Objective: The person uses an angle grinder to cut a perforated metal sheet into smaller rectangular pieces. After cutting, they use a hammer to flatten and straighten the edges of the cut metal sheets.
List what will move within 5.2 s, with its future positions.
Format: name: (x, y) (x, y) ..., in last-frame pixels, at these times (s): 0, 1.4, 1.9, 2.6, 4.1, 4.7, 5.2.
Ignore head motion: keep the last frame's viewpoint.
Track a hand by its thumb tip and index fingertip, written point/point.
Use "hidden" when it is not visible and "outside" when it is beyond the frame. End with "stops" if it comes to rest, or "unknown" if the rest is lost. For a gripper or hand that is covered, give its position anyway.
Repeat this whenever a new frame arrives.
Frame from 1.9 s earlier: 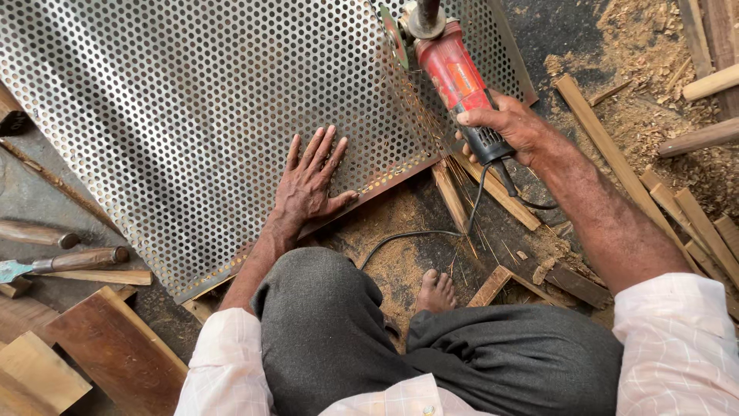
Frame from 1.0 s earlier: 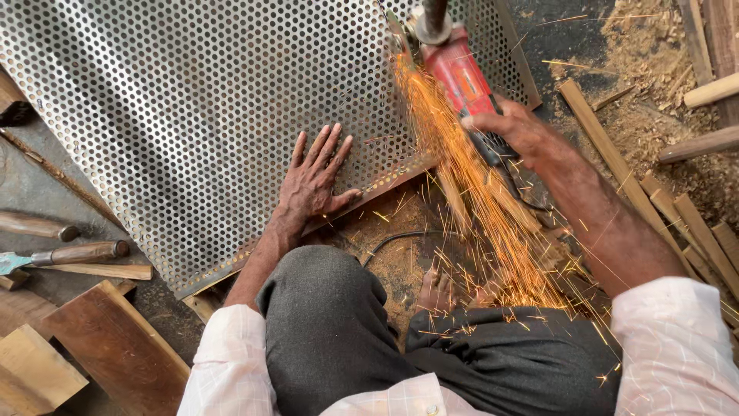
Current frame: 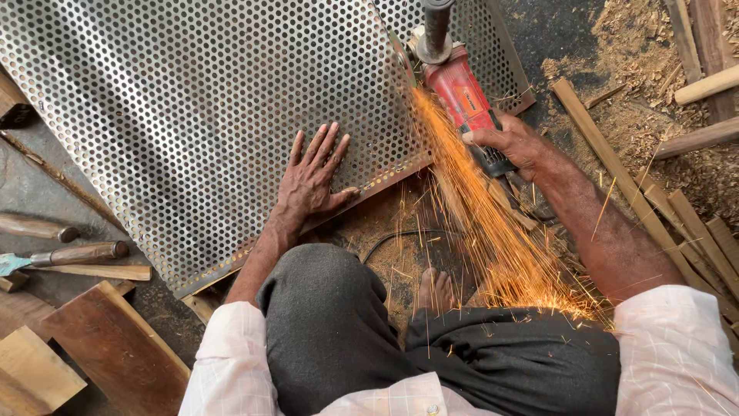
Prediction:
red angle grinder: (461, 95) (467, 98) (465, 102) (464, 109) (478, 142) (477, 141) (485, 152)
right hand: (470, 137)/(468, 121) (476, 144)/(471, 131) (474, 148)/(470, 128) (472, 155)/(475, 127) (487, 185)/(483, 164) (487, 185)/(486, 166) (492, 194)/(494, 161)

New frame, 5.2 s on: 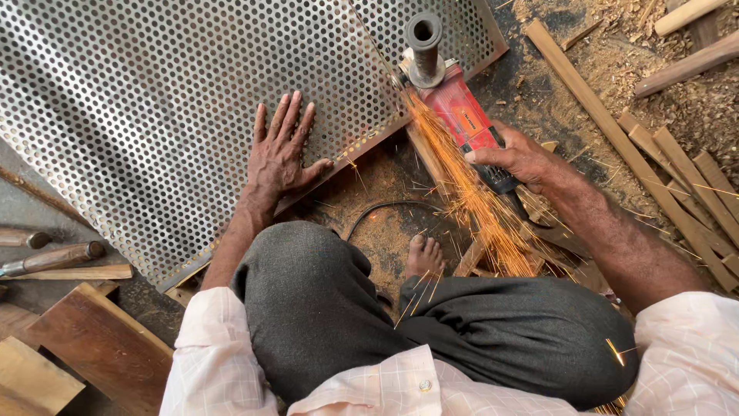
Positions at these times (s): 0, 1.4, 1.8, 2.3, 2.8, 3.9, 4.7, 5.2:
red angle grinder: (460, 113) (472, 134) (473, 136) (466, 135) (469, 141) (467, 146) (599, 148) (580, 174)
left hand: (332, 164)/(311, 106) (334, 165)/(315, 107) (333, 163)/(315, 106) (332, 163)/(314, 105) (332, 162)/(313, 104) (330, 158)/(311, 101) outside outside
right hand: (471, 157)/(470, 123) (485, 177)/(488, 151) (480, 177)/(481, 154) (478, 180)/(481, 152) (483, 186)/(482, 158) (477, 184)/(476, 166) (586, 188)/(570, 180) (558, 206)/(551, 198)

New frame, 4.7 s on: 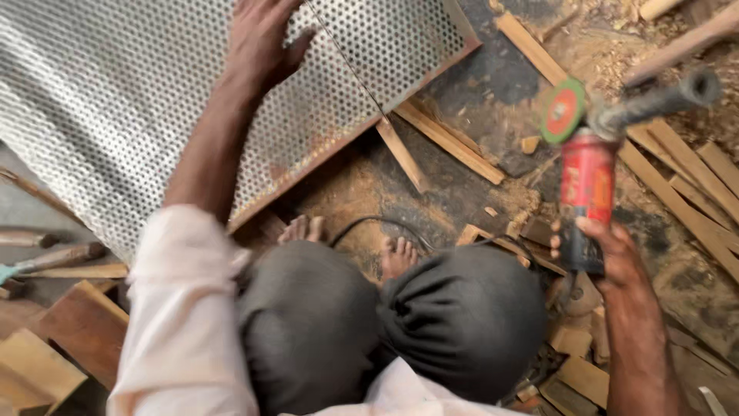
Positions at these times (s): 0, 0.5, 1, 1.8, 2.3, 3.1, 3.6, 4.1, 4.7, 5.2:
red angle grinder: (589, 179) (579, 172) (574, 148) (555, 98) (550, 171) (545, 210) (533, 177) (486, 163) stops
narrow perforated metal strip: (387, 35) (387, 35) (387, 35) (387, 35) (387, 35) (387, 35) (387, 35) outside outside outside
left hand: (306, 39)/(294, 8) outside outside (449, 202)/(459, 162) (374, 75)/(375, 52) outside (188, 2)/outside (189, 14)/outside (176, 9)/outside outside
right hand: (577, 221)/(564, 208) (555, 235)/(550, 224) (539, 220)/(526, 211) (486, 163)/(474, 158) (527, 222)/(504, 204) (543, 232)/(534, 207) (532, 194)/(537, 193) (434, 40)/(425, 42) (388, 57)/(386, 57) (307, 82)/(302, 66)

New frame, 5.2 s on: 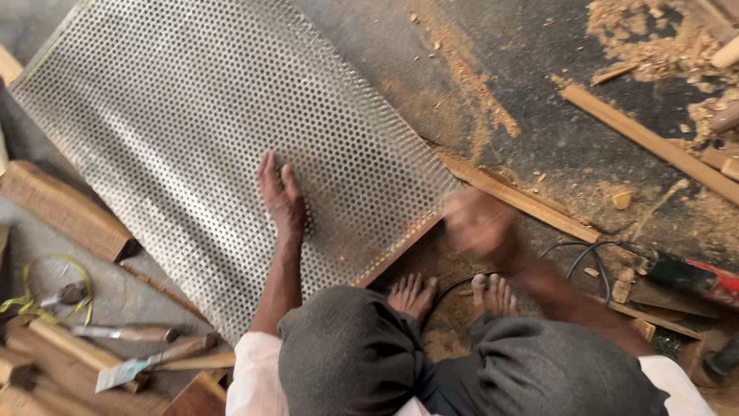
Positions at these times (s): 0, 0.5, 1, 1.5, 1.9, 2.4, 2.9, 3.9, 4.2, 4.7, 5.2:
narrow perforated metal strip: (341, 121) (424, 66) (428, 80) (355, 117) (414, 52) (287, 124) (413, 69) (428, 82) (420, 85) (379, 76) (490, 66)
left hand: (280, 164)/(265, 150) (294, 167)/(277, 154) (296, 168)/(282, 154) (295, 167)/(281, 152) (296, 164)/(282, 148) (290, 172)/(273, 157) (286, 173)/(270, 158) (287, 173)/(271, 156) (286, 171)/(270, 156) (280, 168)/(266, 154) (293, 168)/(276, 153)
right hand: (456, 208)/(452, 196) (532, 125)/(534, 126) (488, 178)/(496, 173) (438, 214)/(449, 204) (520, 129)/(524, 127) (399, 248)/(392, 239) (527, 130)/(526, 124) (492, 158)/(492, 166) (520, 116)/(517, 110) (422, 161)/(415, 153) (584, 105)/(585, 97)

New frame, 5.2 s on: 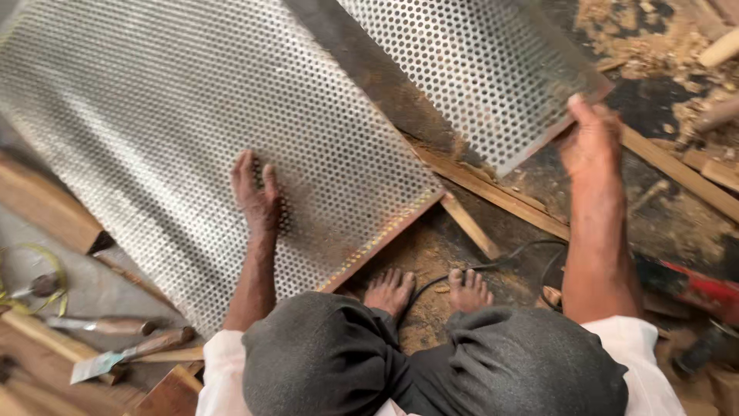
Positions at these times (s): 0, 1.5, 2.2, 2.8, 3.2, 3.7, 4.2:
narrow perforated metal strip: (473, 58) (519, 84) (519, 84) (511, 89) (528, 31) outside outside
left hand: (271, 166)/(252, 150) (280, 159)/(259, 141) (281, 153)/(263, 136) (282, 163)/(261, 146) (279, 152)/(254, 134) (279, 156)/(253, 139) (279, 159)/(250, 141)
right hand: (568, 98)/(569, 89) outside/(419, 406) (640, 196)/(642, 181) (559, 138)/(561, 136) (621, 101)/(649, 94) (608, 76)/(596, 82) (500, 66)/(495, 62)

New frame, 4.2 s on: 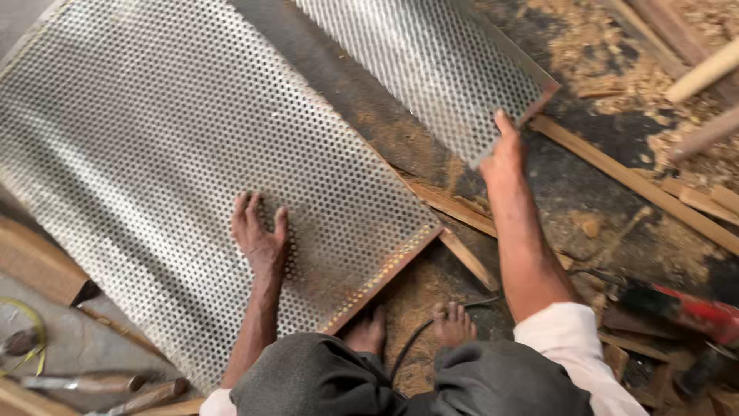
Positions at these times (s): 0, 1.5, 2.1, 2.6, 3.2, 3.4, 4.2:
narrow perforated metal strip: (427, 58) (439, 192) stops
large perforated metal sheet: (196, 173) (196, 173) (223, 224) (227, 223) (257, 227) stops
wooden support stick: (468, 259) (468, 259) (446, 258) (449, 296) stops
left hand: (284, 210)/(256, 194) (350, 348)/(325, 300) (328, 299)/(320, 270) (337, 282)/(328, 235) (376, 214)/(371, 191) (367, 214)/(365, 197) (333, 210)/(324, 193)
right hand: (498, 114)/(493, 108) (453, 311)/(474, 286) (447, 263)/(460, 253) (497, 383)/(501, 366) (438, 318)/(446, 305) (451, 289)/(465, 278) outside

